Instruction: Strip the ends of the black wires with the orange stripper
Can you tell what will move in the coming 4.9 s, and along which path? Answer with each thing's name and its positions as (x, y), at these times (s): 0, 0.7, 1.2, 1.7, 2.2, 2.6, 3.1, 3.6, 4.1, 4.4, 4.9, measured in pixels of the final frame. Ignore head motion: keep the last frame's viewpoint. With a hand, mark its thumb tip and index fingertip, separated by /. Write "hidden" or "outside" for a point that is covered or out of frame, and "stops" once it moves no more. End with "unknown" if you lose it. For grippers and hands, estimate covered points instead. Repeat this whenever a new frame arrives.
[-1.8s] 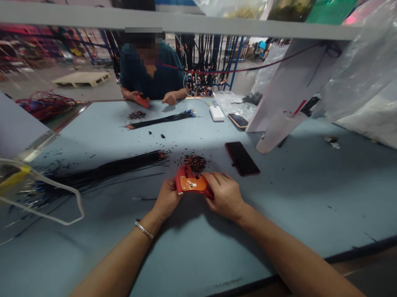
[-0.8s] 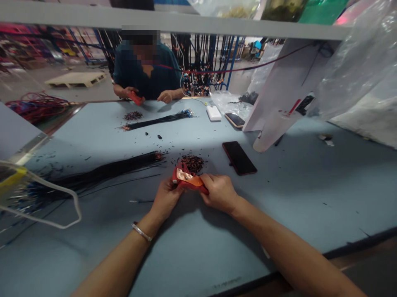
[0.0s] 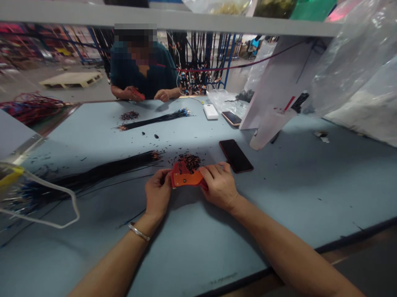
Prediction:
orange and red wire stripper: (190, 178) (198, 173) (206, 164) (198, 170) (185, 197) (200, 169) (195, 178) stops
thin black wire: (144, 210) (144, 211) (145, 210) (140, 210) (134, 212) (140, 202) (142, 196) (143, 193) stops
left hand: (174, 172)/(175, 173) (172, 172)/(174, 173) (174, 174)/(176, 175) (164, 173)/(167, 169) (149, 169)/(151, 165) (165, 170)/(168, 166) (171, 172)/(174, 171) (172, 172)/(176, 172) stops
right hand: (202, 180)/(199, 170) (204, 178)/(191, 182) (210, 176)/(196, 172) (199, 191)/(198, 189) (198, 208)/(192, 191) (203, 188)/(199, 181) (202, 191)/(192, 188) (202, 196)/(193, 192) (202, 198)/(192, 192) (201, 204)/(190, 192) (201, 205)/(190, 193)

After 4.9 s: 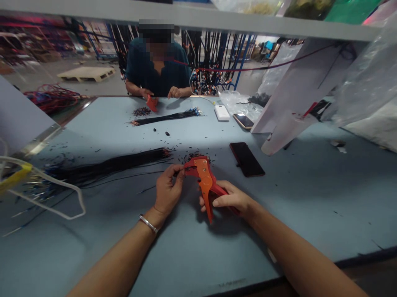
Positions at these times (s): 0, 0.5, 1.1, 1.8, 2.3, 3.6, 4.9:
right hand: (214, 206)/(201, 192) (215, 207)/(201, 193) (211, 205)/(202, 196) (209, 202)/(204, 200) (206, 204)/(205, 203) (214, 211)/(205, 203) (206, 206)/(204, 202)

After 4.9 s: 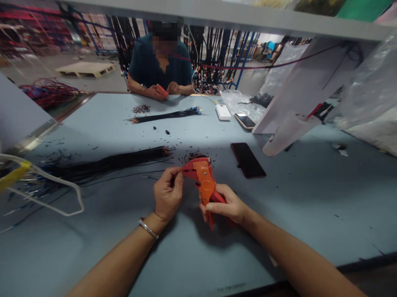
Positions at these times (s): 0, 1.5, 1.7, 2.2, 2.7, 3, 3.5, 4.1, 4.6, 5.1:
orange and red wire stripper: (207, 182) (215, 176) (215, 174) (210, 179) (197, 188) (198, 185) (200, 183) (199, 180) (200, 181) (196, 193)
thin black wire: (156, 179) (151, 179) (153, 180) (153, 181) (160, 180) (163, 179) (164, 179) (165, 177) (155, 182) (146, 187)
left hand: (181, 174)/(184, 173) (178, 169)/(179, 170) (181, 170)/(182, 172) (183, 171)/(183, 173) (192, 181)/(190, 178) (196, 184)/(196, 181) (201, 183)/(199, 185) (199, 184)/(195, 184) (188, 173)/(188, 173) (174, 165)/(174, 167)
right hand: (207, 208)/(204, 204) (216, 195)/(209, 192) (216, 194)/(208, 188) (206, 202)/(207, 199) (208, 194)/(203, 181) (210, 192)/(205, 178) (211, 193)/(205, 178) (211, 191)/(207, 183) (212, 190)/(207, 178) (213, 200)/(207, 190)

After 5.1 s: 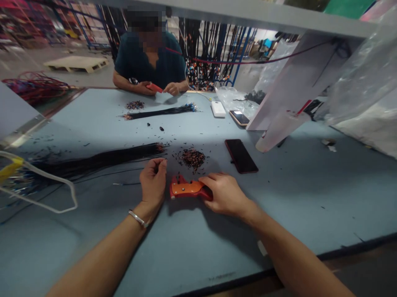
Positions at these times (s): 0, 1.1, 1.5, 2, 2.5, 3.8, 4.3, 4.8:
orange and red wire stripper: (189, 189) (214, 165) (219, 162) (234, 150) (212, 159) (194, 186) stops
thin black wire: (138, 183) (139, 182) (140, 182) (141, 180) stops
left hand: (166, 161)/(167, 163) (168, 162)/(169, 164) (168, 162)/(169, 164) (171, 163)/(171, 164) (176, 165)/(178, 169) stops
right hand: (205, 195)/(200, 186) (224, 171)/(207, 171) (225, 164)/(216, 164) (235, 167)/(220, 157) (219, 180)/(209, 164) (209, 175)/(205, 166) (213, 174)/(204, 166) (212, 173)/(204, 167)

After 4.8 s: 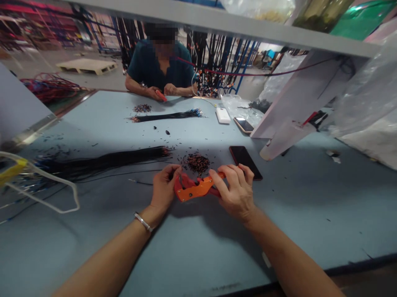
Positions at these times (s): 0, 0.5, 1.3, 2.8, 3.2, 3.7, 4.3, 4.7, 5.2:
orange and red wire stripper: (197, 189) (197, 189) (209, 175) (205, 182) stops
right hand: (218, 178)/(211, 172) (213, 183)/(210, 173) (212, 195)/(203, 187) (210, 211)/(203, 203) (210, 210)/(202, 201) (206, 209)/(201, 201) (200, 203)/(201, 201) stops

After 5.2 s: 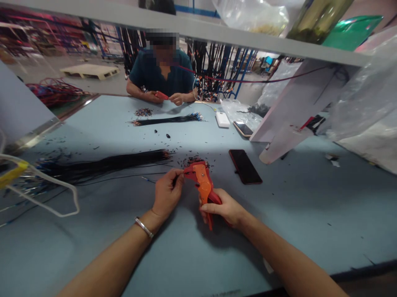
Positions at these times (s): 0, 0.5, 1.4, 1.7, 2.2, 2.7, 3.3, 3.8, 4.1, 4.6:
orange and red wire stripper: (205, 184) (204, 185) (206, 183) (207, 183) (210, 178) (210, 177) (202, 205) (201, 197) (213, 177) (198, 190)
left hand: (183, 174)/(185, 178) (181, 175)/(185, 176) (183, 174)/(187, 177) (183, 175)/(187, 176) (181, 172)/(183, 176) (181, 173)/(183, 175) (170, 168)/(172, 169) (176, 169)/(177, 169) (181, 171)/(183, 172) (188, 178)/(187, 177)
right hand: (199, 209)/(202, 207) (197, 204)/(203, 208) (200, 202)/(205, 204) (201, 201)/(206, 206) (205, 201)/(201, 194) (206, 200)/(202, 192) (221, 207)/(209, 197) (219, 205)/(208, 193) (219, 200)/(213, 197) (215, 197)/(207, 179)

